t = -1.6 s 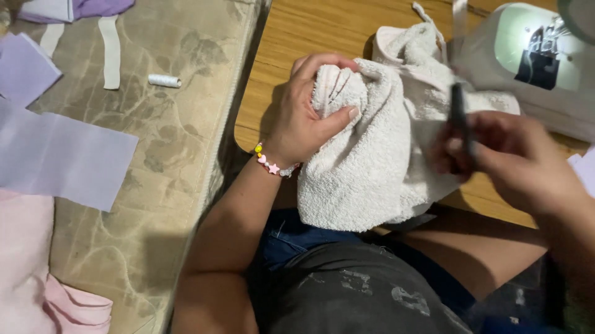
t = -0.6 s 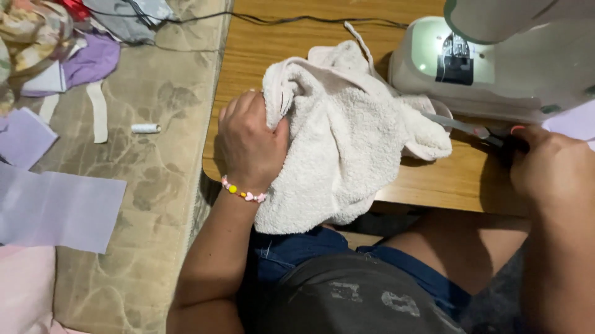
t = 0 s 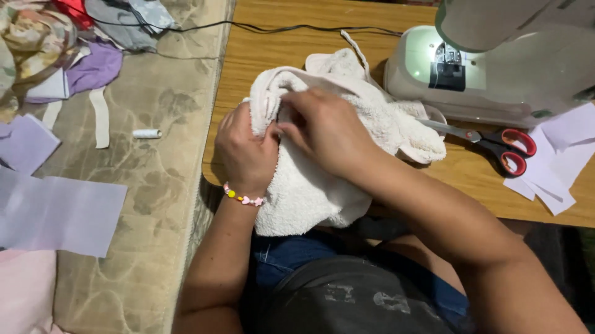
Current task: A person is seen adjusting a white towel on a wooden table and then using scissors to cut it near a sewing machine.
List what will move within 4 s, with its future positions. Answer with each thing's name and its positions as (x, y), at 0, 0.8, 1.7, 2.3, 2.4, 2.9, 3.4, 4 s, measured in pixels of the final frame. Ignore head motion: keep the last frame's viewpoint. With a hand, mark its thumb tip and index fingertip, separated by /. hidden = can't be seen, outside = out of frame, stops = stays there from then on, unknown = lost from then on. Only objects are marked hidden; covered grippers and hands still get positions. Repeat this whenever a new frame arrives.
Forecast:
white terry towel: (321, 167) (319, 169) (318, 158) (319, 156) (319, 156) (321, 158) (323, 154) (329, 147)
left hand: (266, 123)/(260, 114) (272, 115)/(263, 108) (268, 112)/(264, 102) (279, 113)/(263, 101) (278, 114)/(269, 110) (274, 117)/(266, 105) (287, 117)/(273, 112) (285, 104)/(279, 95)
right hand: (284, 128)/(284, 105) (276, 113)/(281, 101) (285, 104)/(279, 93) (287, 105)/(285, 101) (286, 106)/(286, 102) (295, 105)/(291, 106) (298, 102)/(295, 97) (305, 89)/(304, 84)

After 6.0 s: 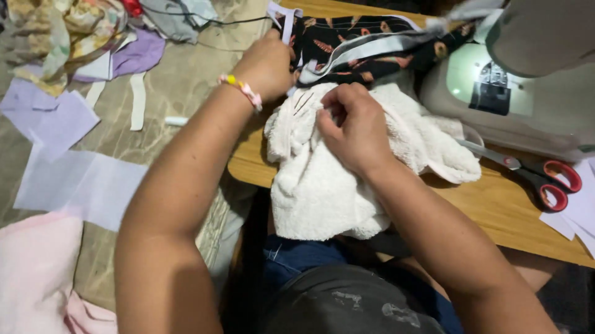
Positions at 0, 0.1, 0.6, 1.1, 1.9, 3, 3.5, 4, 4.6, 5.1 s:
white terry towel: (339, 172) (338, 167) (338, 160) (338, 160) (347, 168) (360, 153) (383, 148) (357, 148) (355, 153) (353, 152)
scissors with black and red handles: (516, 165) (516, 165) (516, 165) (516, 165) (516, 165) (516, 165) (480, 155) (469, 175) (389, 154) (415, 151)
black patterned garment with lavender straps: (367, 46) (371, 44) (331, 53) (231, 105) hidden hidden hidden hidden hidden hidden
left hand: (296, 75)/(299, 54) (287, 71)/(310, 45) (323, 78)/(331, 51) (274, 90)/(257, 43) (301, 144)/(294, 140) (321, 134)/(304, 104) (347, 122)/(343, 120) (333, 169)/(345, 169) (339, 152)/(339, 122) (313, 148)/(310, 146)
right hand: (327, 111)/(326, 107) (330, 109)/(329, 103) (351, 58)/(359, 47) (318, 70)/(285, 64) (282, 98)/(281, 88) unknown

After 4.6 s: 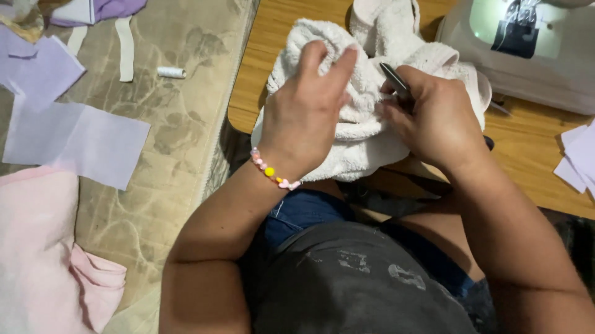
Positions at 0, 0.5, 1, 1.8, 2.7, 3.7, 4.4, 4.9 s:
white terry towel: (363, 102) (361, 101) (359, 95) (364, 53) (354, 78) (353, 75) (361, 77) (370, 87)
scissors with black and red handles: (404, 93) (433, 91) (405, 62) (457, 48) (437, 69) (427, 75) (438, 84) (439, 81)
left hand: (347, 96)/(350, 60) (320, 89)/(317, 87) (362, 98)/(338, 82) (379, 69)/(349, 73) (375, 85)/(358, 99) (379, 92)/(362, 111) (364, 73)/(355, 94) (375, 60)/(386, 73)
right hand: (387, 107)/(390, 98) (415, 107)/(435, 114) (381, 93)/(392, 79) (387, 51)/(387, 59) (386, 72)/(403, 79) (381, 83)/(390, 87) (399, 99)/(399, 86) (414, 102)/(402, 85)

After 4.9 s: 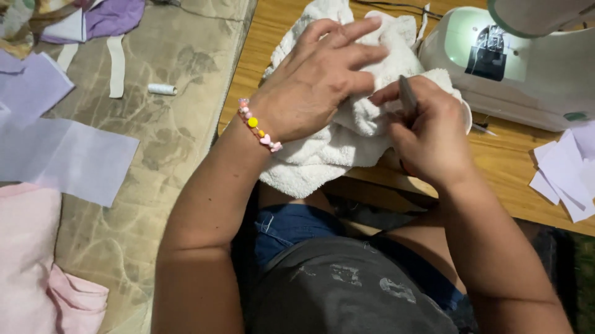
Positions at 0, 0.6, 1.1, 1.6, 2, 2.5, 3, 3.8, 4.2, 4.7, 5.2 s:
white terry towel: (353, 107) (340, 104) (345, 105) (342, 108) (352, 106) (349, 111) (353, 118) (354, 119) (358, 115) (356, 119) (354, 121)
scissors with black and red handles: (409, 107) (429, 123) (419, 119) (407, 102) (432, 102) (432, 98) (503, 93) (521, 118) (455, 110) (442, 104) (414, 126)
left hand: (357, 81)/(367, 94) (273, 103)/(283, 88) (325, 102)/(331, 90) (311, 94)/(327, 99) (382, 119)/(365, 104) (382, 96)/(370, 104) (377, 99)/(373, 106) (373, 98)/(372, 99) (374, 100)/(375, 96) (374, 108)/(378, 89) (371, 112)/(375, 97)
right hand: (395, 120)/(383, 105) (422, 115)/(416, 106) (388, 108)/(390, 95) (375, 111)/(376, 102) (392, 108)/(388, 112) (394, 106)/(390, 109) (500, 47)/(490, 46) (462, 130)/(458, 109) (439, 159)/(445, 120) (480, 139)/(491, 103) (452, 169)/(451, 135)

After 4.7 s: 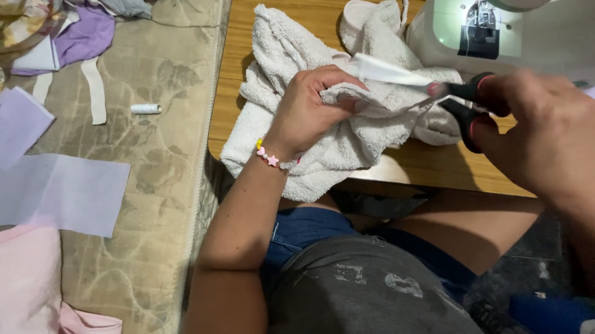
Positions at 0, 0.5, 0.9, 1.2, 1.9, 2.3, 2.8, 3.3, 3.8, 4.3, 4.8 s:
scissors with black and red handles: (439, 90) (412, 116) (410, 115) (407, 114) (411, 117) (403, 112) (403, 113) (417, 113) (432, 119) (431, 123) (423, 122)
left hand: (368, 105)/(371, 85) (366, 110)/(369, 93) (364, 111)/(369, 95) (364, 113)/(370, 95) (366, 112)/(368, 96) (369, 115)/(369, 98) (374, 116)/(372, 105) (362, 114)/(363, 90) (337, 83)/(337, 87) (371, 104)/(374, 95) (373, 103)/(370, 100)
right hand: (482, 122)/(491, 84) (457, 156)/(452, 121) (447, 159)/(452, 122) (445, 158)/(455, 124) (457, 154)/(450, 117) (447, 156)/(450, 116) (451, 149)/(448, 118) (466, 151)/(462, 123) (457, 160)/(474, 136) (444, 163)/(468, 133) (450, 160)/(460, 133)

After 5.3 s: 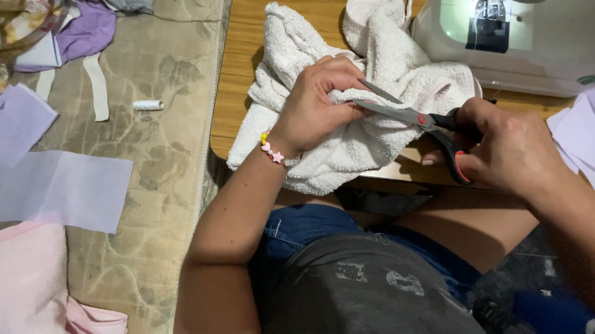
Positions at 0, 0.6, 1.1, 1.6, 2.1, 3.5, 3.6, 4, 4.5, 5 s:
scissors with black and red handles: (426, 121) (422, 121) (423, 120) (413, 116) (421, 117) (437, 126) (435, 128) (431, 124) (422, 120) (427, 124)
left hand: (379, 110)/(379, 96) (373, 113)/(373, 100) (375, 109)/(368, 101) (378, 116)/(371, 102) (376, 113)/(371, 97) (354, 109)/(354, 101) (376, 120)/(363, 98) (368, 108)/(369, 96) (371, 115)/(368, 104) (360, 109)/(363, 102)
right hand: (451, 159)/(461, 126) (444, 164)/(461, 130) (465, 154)/(461, 123) (435, 163)/(451, 125) (462, 157)/(462, 130) (455, 161)/(475, 137) (459, 161)/(476, 137) (464, 161)/(471, 132) (451, 159)/(461, 122) (465, 159)/(467, 135)

